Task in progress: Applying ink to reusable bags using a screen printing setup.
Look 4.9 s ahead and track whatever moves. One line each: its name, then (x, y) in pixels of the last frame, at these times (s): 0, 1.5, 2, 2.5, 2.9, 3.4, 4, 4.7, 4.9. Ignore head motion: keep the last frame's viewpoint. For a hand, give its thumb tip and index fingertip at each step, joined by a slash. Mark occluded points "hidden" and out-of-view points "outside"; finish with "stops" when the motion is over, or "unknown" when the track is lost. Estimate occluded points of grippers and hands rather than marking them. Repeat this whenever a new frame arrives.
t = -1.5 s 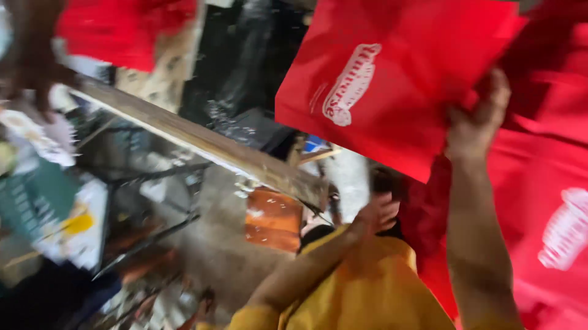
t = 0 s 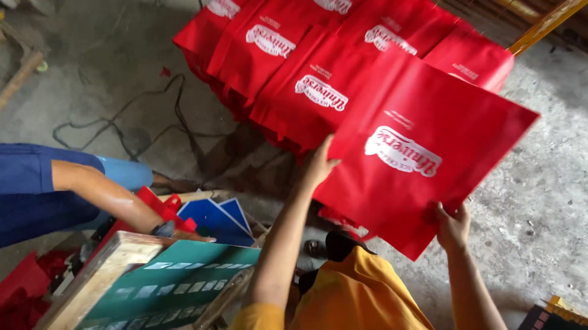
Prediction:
red printed tote bag: (423, 151) (384, 148) stops
wire drying rack shelf: hidden outside outside (433, 40) (401, 75) (345, 79) (299, 119) hidden hidden
left hand: (340, 160)/(330, 135) (329, 221)/(330, 210) (311, 230)/(312, 219) (313, 226)/(313, 216) (307, 233)/(307, 223) (290, 245)/(286, 235) (256, 282)/(249, 277) (221, 289)/(211, 285) (204, 276)/(195, 274)
right hand: (436, 202)/(440, 194) (422, 161)/(449, 152) unknown

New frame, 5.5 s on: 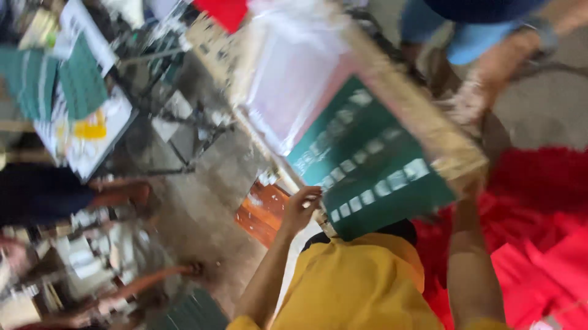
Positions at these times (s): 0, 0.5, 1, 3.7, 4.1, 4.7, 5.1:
red printed tote bag: hidden (328, 95) (321, 93) outside outside outside outside
left hand: (319, 200)/(321, 189) (274, 200)/(273, 191) (262, 220)/(258, 211) unknown
right hand: (455, 166)/(459, 160) (394, 129)/(423, 118) (380, 99)/(405, 86) outside outside outside outside

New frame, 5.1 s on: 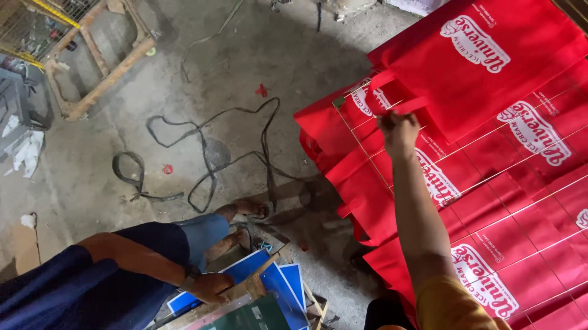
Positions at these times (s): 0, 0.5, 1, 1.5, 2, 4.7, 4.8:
red printed tote bag: hidden hidden hidden hidden outside (391, 112) (392, 111)
left hand: (230, 304)/(233, 290) outside/(231, 317) outside outside outside unknown
right hand: (398, 112)/(402, 111) (372, 137)/(370, 137) (326, 280)/(326, 283) (321, 298)/(319, 293) (252, 314)/(250, 297) (361, 174)/(385, 163) (361, 174)/(385, 163)

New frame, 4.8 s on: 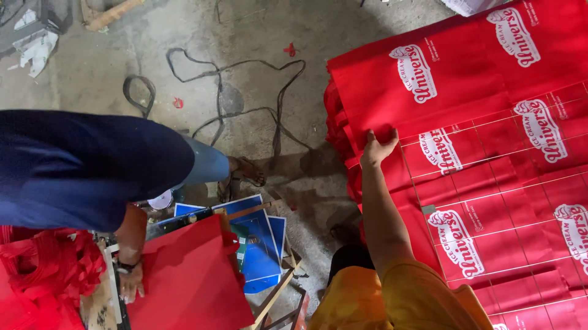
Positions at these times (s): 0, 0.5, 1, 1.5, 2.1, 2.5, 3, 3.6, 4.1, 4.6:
right hand: (371, 130)/(395, 126) (367, 132)/(388, 126) (318, 212)/(323, 198) (313, 288)/(304, 280) (298, 278)/(300, 262) (282, 272)/(280, 256) (272, 283)/(270, 271) (281, 268)/(279, 258) (272, 230)/(273, 220) (196, 253)/(194, 232)

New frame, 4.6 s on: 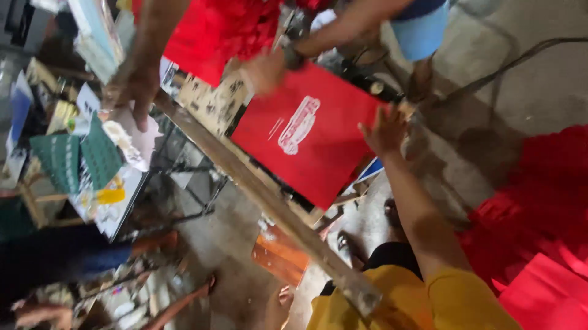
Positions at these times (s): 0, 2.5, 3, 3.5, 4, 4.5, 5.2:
red printed tote bag: (308, 128) hidden outside outside outside outside outside
left hand: (294, 293)/(289, 280) (354, 259)/(368, 250) (499, 323)/(520, 315) outside outside outside outside

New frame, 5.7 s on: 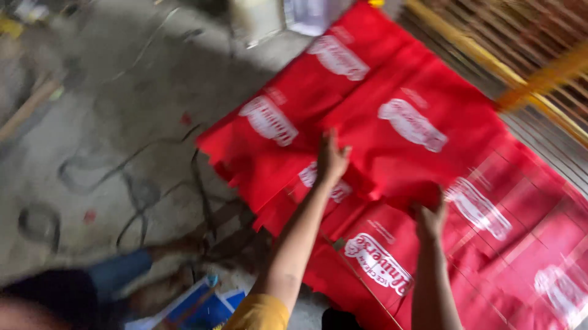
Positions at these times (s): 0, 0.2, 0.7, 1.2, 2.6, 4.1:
red printed tote bag: (412, 128) (361, 128) hidden hidden hidden hidden
left hand: (349, 144)/(333, 123) (335, 161)/(327, 148) outside outside outside outside
right hand: (417, 204)/(437, 182) (403, 187)/(432, 167) (208, 316)/(201, 302) outside/(227, 329) (241, 315)/(239, 303) outside

